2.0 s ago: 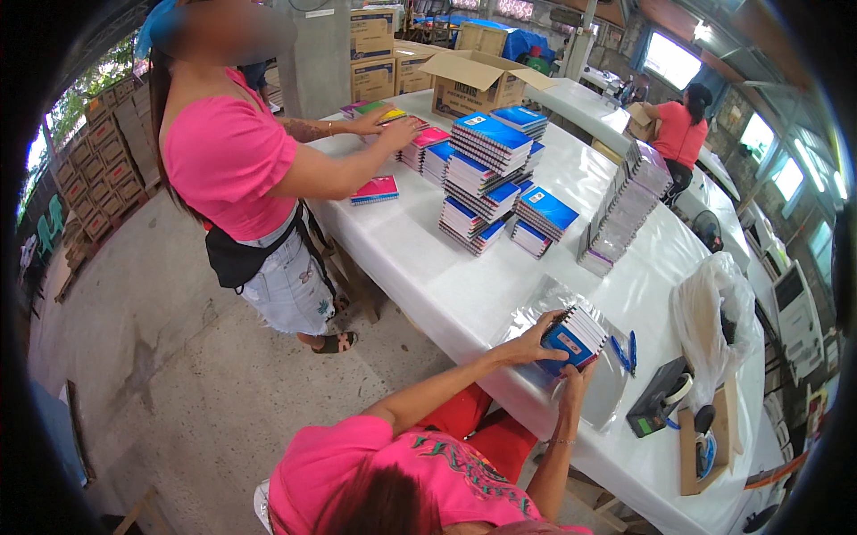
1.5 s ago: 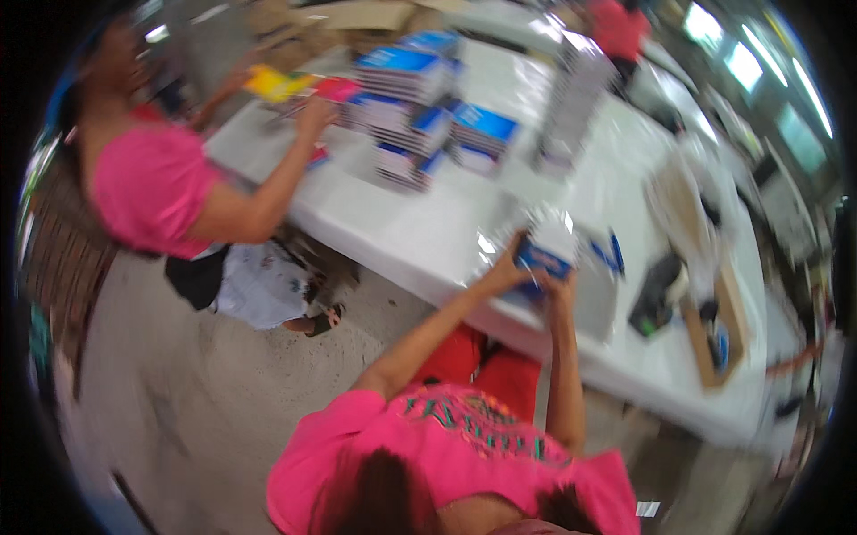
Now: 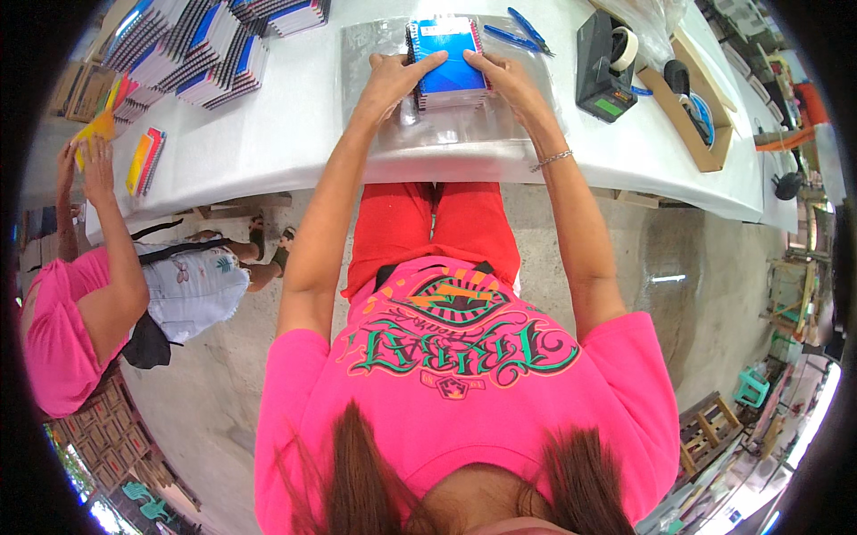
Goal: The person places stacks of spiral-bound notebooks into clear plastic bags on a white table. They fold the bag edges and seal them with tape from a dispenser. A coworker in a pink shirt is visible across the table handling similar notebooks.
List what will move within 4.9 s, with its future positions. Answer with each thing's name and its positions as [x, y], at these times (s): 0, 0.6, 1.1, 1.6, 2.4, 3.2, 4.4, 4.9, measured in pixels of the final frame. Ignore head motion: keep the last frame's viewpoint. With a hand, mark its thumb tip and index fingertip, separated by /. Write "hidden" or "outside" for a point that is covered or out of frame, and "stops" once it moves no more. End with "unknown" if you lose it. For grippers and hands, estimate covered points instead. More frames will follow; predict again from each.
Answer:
clear plastic wrapping sheet: [439, 88] [439, 88] [439, 88] [439, 88] [455, 93] [463, 89] [457, 89] [455, 86]
blue-handled cutting pliers: [524, 36] [524, 36] [524, 36] [524, 36] [520, 36] [550, 20] [538, 40] [538, 40]
left hand: [441, 58]/[424, 68] [419, 52]/[391, 59] [366, 92]/[329, 75] [371, 82]/[334, 61] [550, 98]/[537, 83] [529, 59]/[519, 60] [519, 137]/[517, 127] [433, 113]/[466, 121]
right hand: [467, 53]/[467, 63] [504, 49]/[505, 57] [523, 96]/[552, 83] [513, 88]/[542, 75] [535, 40]/[544, 42] [552, 33]/[558, 37] [499, 49]/[498, 18] [533, 114]/[556, 59]

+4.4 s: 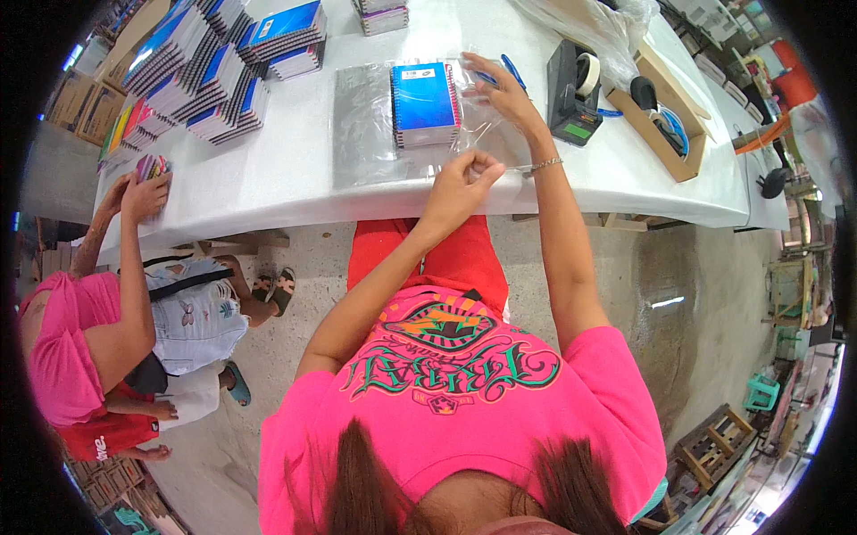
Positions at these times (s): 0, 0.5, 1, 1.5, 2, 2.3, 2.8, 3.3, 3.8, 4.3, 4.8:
left hand: [495, 167]/[494, 158] [416, 149]/[447, 157] [404, 158]/[443, 175] [382, 147]/[426, 160] [335, 115]/[329, 136] [362, 149]/[342, 125] [360, 143]/[345, 102] [375, 111]/[338, 92] [381, 76]/[378, 83] [411, 69]/[402, 72] [419, 84]/[410, 84]
right hand: [475, 88]/[474, 58] [509, 145]/[528, 92] [530, 139]/[541, 110] [527, 135]/[535, 113] [527, 127]/[533, 114] [508, 138]/[516, 94] [498, 108]/[519, 79] [499, 96]/[505, 98] [478, 75]/[483, 85] [440, 79]/[449, 86] [432, 86]/[444, 87]

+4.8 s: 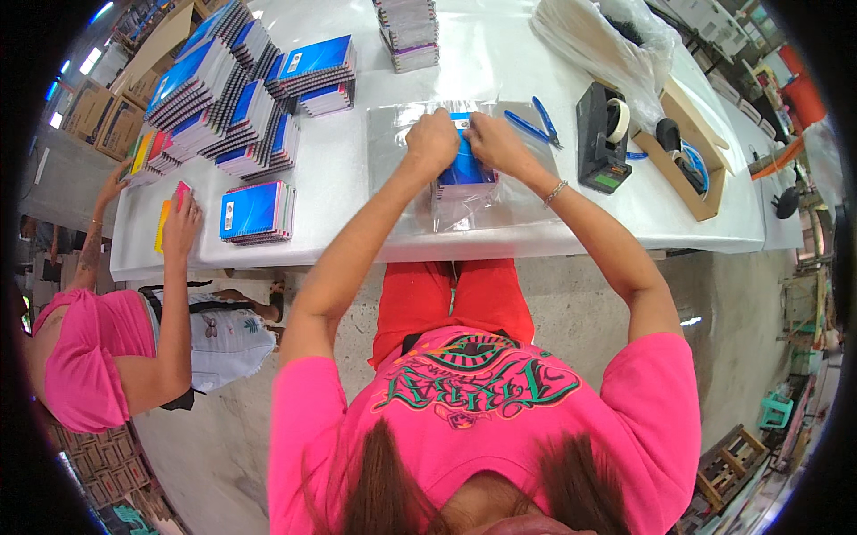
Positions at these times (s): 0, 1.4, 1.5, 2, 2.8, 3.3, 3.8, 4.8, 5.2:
stack of spiral notebooks with blue cover: [463, 159] [461, 154] [466, 153] [463, 158] [465, 154] [464, 154] [466, 153] [471, 149] [476, 141]
clear plastic wrapping sheet: [462, 174] [452, 172] [456, 169] [455, 171] [454, 168] [451, 170] [453, 171] [460, 155] [471, 152]
left hand: [450, 129]/[441, 128] [470, 177]/[461, 125] [473, 176]/[466, 125] [462, 158]/[453, 120] [450, 157]/[444, 130] [452, 156]/[446, 130] [453, 159]/[446, 131] [465, 160]/[444, 128] [461, 141]/[439, 136]
right hand: [464, 131]/[475, 131] [477, 127]/[473, 135] [485, 138]/[474, 135] [468, 161]/[457, 121] [617, 138]/[624, 139] [631, 153]/[626, 160] [598, 180]/[598, 187] [466, 142]/[496, 135] [499, 111]/[507, 126]

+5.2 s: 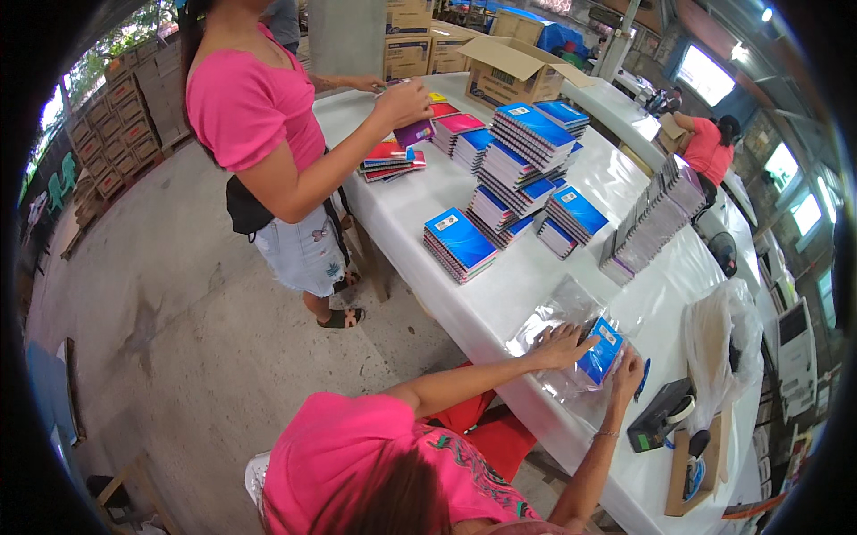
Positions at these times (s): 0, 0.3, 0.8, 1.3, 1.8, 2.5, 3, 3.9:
clear plastic wrapping sheet: [585, 354] [592, 354] [604, 351] [594, 351] [597, 356] [593, 350] [598, 353] [589, 355]
left hand: [592, 344]/[578, 327] [600, 343]/[582, 320] [599, 353]/[604, 306] [600, 341]/[612, 334] [620, 341]/[621, 330] [593, 359]/[592, 301] [602, 364]/[596, 314] [595, 349]/[604, 327]
right hand: [623, 346]/[616, 359] [615, 353]/[612, 350] [608, 364]/[646, 346] [632, 364]/[640, 356] [646, 353]/[655, 343] [613, 377]/[637, 358] [611, 378]/[652, 360] [601, 358]/[621, 342]

